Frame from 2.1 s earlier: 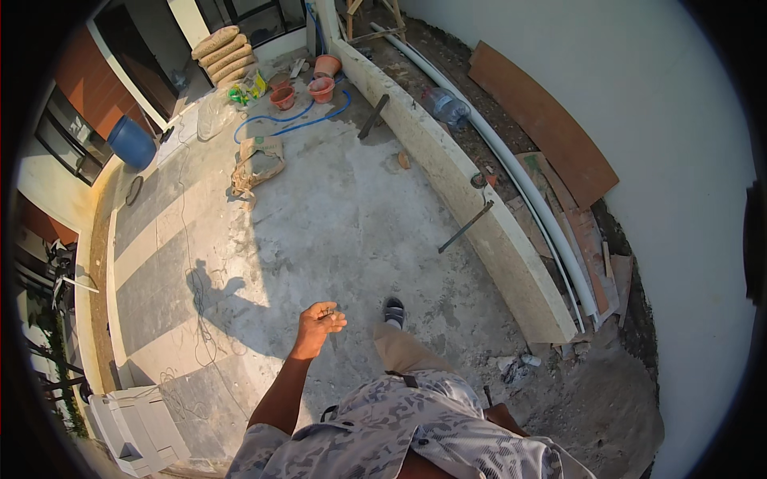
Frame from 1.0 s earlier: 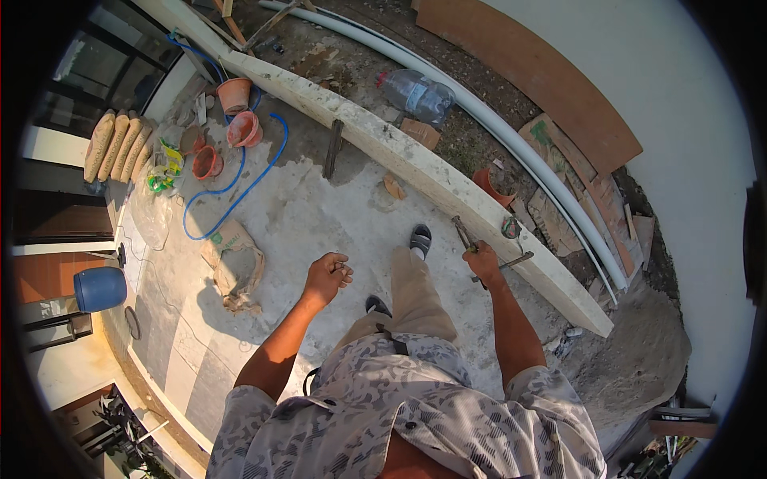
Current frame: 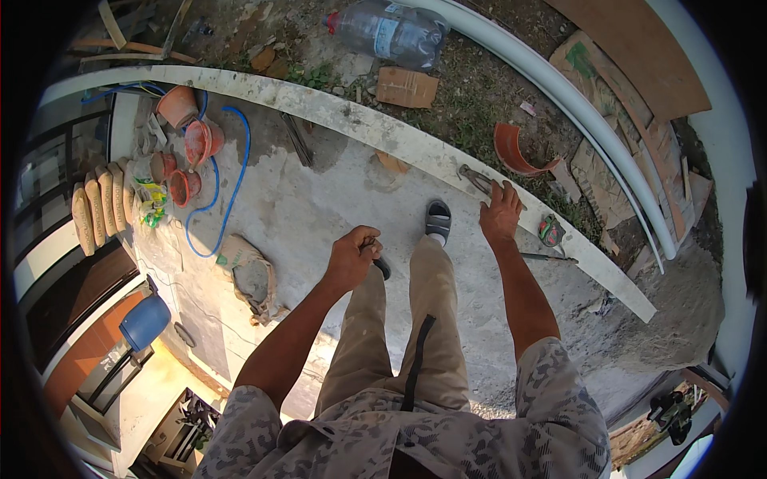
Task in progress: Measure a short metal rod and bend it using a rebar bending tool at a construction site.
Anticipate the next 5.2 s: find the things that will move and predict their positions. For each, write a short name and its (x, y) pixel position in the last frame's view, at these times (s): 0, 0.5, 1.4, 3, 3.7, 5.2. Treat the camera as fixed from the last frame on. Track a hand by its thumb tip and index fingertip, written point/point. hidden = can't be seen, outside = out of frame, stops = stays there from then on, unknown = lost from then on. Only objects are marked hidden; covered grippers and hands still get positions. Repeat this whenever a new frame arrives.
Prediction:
metal pincers: (485, 186) (489, 192) (489, 192) (494, 182) (497, 174) (507, 248)
small metal nails: (367, 244) (330, 271) hidden (356, 179) (376, 180) (475, 200)
left hand: (369, 247)/(376, 235) (335, 272)/(341, 259) (266, 297)/(274, 287) (358, 178)/(364, 174) (383, 179)/(389, 175) (478, 188)/(486, 185)
right hand: (483, 204)/(491, 184) (416, 319)/(423, 312) (334, 337)/(343, 337) (488, 182)/(509, 173) (492, 175)/(513, 166) (511, 242)/(507, 238)

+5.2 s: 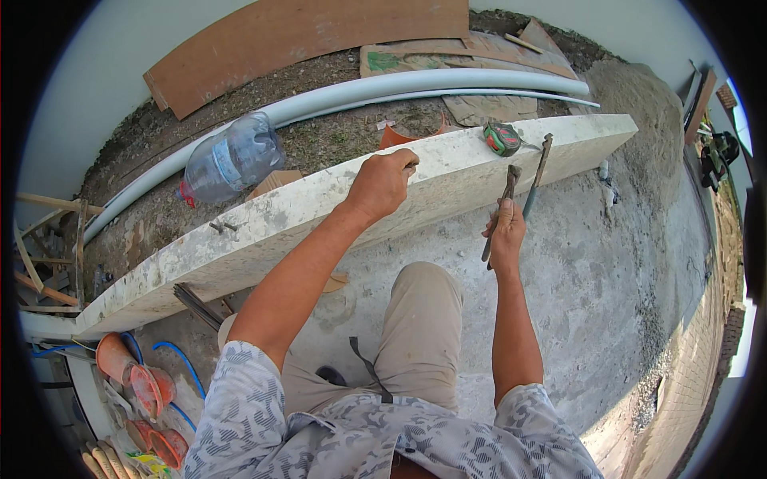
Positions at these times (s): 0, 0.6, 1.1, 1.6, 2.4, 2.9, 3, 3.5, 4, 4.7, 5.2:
metal pincers: (503, 210) (429, 189) (402, 149) (405, 150) (406, 151) (402, 153) (417, 154) stops
green tape measure: (501, 139) (501, 139) (501, 139) (501, 139) (501, 139) (501, 139) (506, 135) (528, 117) (407, 270) (338, 288) (286, 271)
short metal rod: hidden hidden hidden hidden hidden hidden hidden hidden hidden (140, 313) (215, 224)
small metal nails: (410, 166) (180, 251) (158, 263) (162, 263) hidden hidden hidden (148, 273) stops
left hand: (408, 172)/(411, 163) (179, 257)/(177, 248) (154, 267)/(152, 257) (160, 270)/(155, 257) (239, 257)/(223, 238) (230, 268)/(217, 247) (233, 266)/(219, 244) (232, 273)/(218, 253) (211, 298)/(208, 302) (113, 305)/(116, 306) (170, 242)/(175, 245)
right hand: (500, 200)/(494, 207) (431, 202)/(439, 180) (424, 163)/(414, 130) (426, 161)/(422, 134) (413, 164)/(418, 139) (429, 152)/(431, 122) (467, 139)/(474, 110) (521, 117)/(530, 102) (420, 237)/(410, 233) (346, 276)/(341, 250) (294, 271)/(296, 206)

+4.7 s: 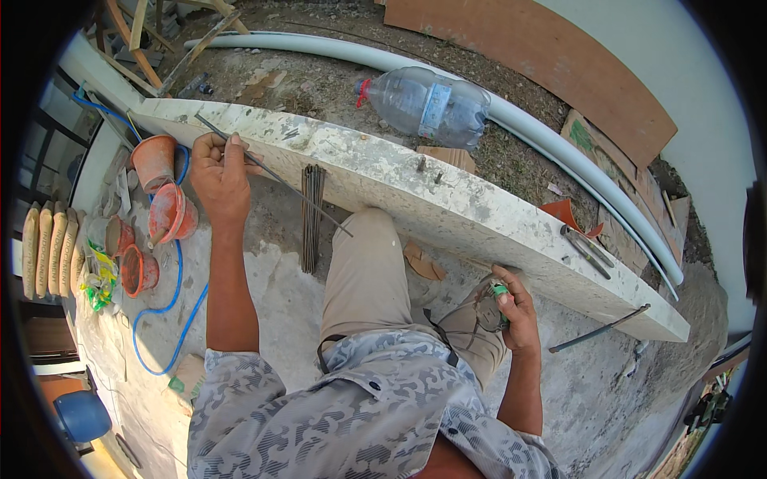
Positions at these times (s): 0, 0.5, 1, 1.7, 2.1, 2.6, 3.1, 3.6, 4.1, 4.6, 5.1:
green tape measure: (491, 304) (493, 273) (488, 288) (480, 291) (464, 284) (453, 297) (469, 299) (550, 265) (547, 251) (547, 247) (543, 253)
short metal rod: (273, 175) (404, 157) (417, 171) (421, 174) stops
left hand: (237, 138)/(237, 141) (339, 130)/(341, 136) (358, 144)/(355, 154) (396, 168)/(398, 164) (438, 242)/(434, 240) (450, 289)/(447, 283) (441, 286)/(437, 279) (330, 157)/(327, 151) (327, 155)/(324, 140) (325, 158)/(322, 140) (321, 159)/(320, 139)
right hand: (497, 297)/(494, 270) (478, 269)/(506, 219) (477, 281)/(492, 242) (486, 282)/(476, 268) (457, 282)/(462, 262) (446, 301)/(457, 262) (466, 308)/(472, 270) (543, 271)/(547, 252) (537, 251)/(543, 234) (538, 250)/(544, 232) (535, 255)/(538, 241)

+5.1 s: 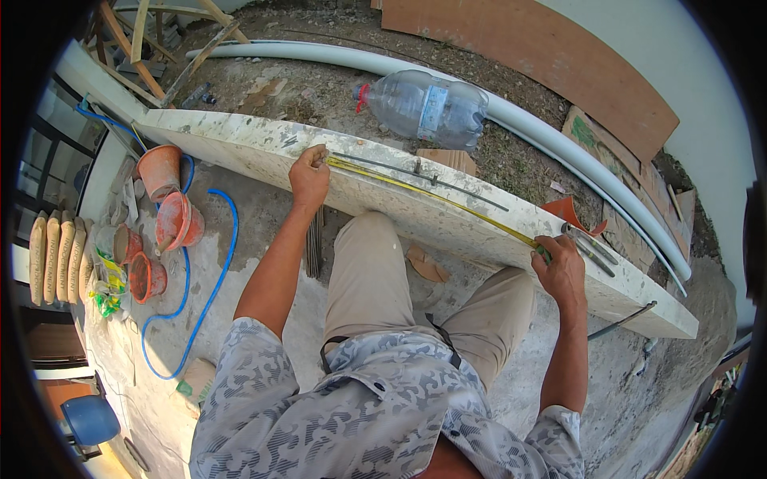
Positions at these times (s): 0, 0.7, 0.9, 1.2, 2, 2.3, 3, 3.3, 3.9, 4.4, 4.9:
left hand: (322, 164)/(321, 145) (325, 158)/(323, 142) (326, 158)/(324, 142) (327, 157)/(324, 143) (330, 157)/(328, 144) (329, 157)/(327, 145) (333, 158)/(331, 146) (335, 158)/(333, 147) stops
right hand: (537, 255)/(540, 241) (540, 255)/(542, 242) (542, 253)/(543, 239) (543, 247)/(543, 231) (543, 246)/(545, 230) (542, 245)/(543, 229) (544, 247)/(545, 230) (549, 248)/(551, 230) stops

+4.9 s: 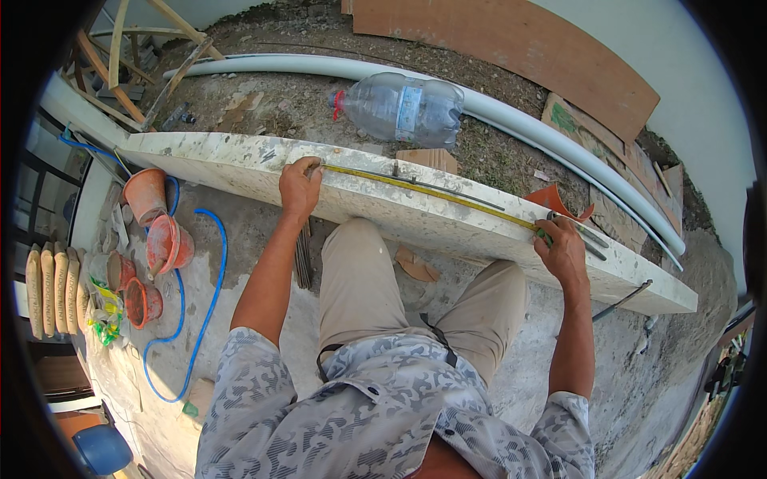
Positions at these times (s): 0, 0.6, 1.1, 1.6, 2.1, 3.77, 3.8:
green tape measure: (543, 236) (541, 245) (498, 308) (533, 323) hidden hidden hidden
left hand: (320, 170)/(316, 159) (307, 176)/(303, 160) (353, 244)/(359, 236) (400, 272)/(407, 253) (346, 247)/(346, 236) (313, 175)/(309, 171) (313, 175)/(309, 171)
right hand: (540, 241)/(540, 223) (537, 252)/(537, 234) (493, 316)/(497, 281) (525, 319)/(539, 305) (484, 352)/(483, 351) (512, 305)/(517, 295) (513, 307)/(517, 296)

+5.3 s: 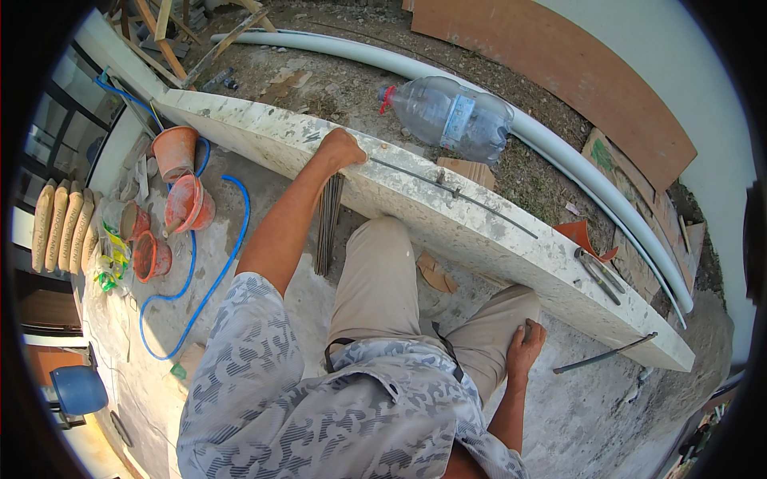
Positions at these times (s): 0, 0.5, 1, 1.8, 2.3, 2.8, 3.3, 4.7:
left hand: (359, 160)/(350, 157) (354, 163)/(343, 163) (359, 159)/(347, 158) (334, 236)/(328, 237) (324, 190)/(320, 188) (339, 182)/(335, 180) (393, 203)/(396, 185) (394, 221)/(396, 188)
right hand: (522, 329)/(528, 320) (523, 326)/(530, 317) (523, 325)/(530, 316) (521, 325)/(531, 314) (510, 323)/(523, 310) (507, 324)/(521, 311) (506, 324)/(521, 311) (604, 345)/(607, 349)

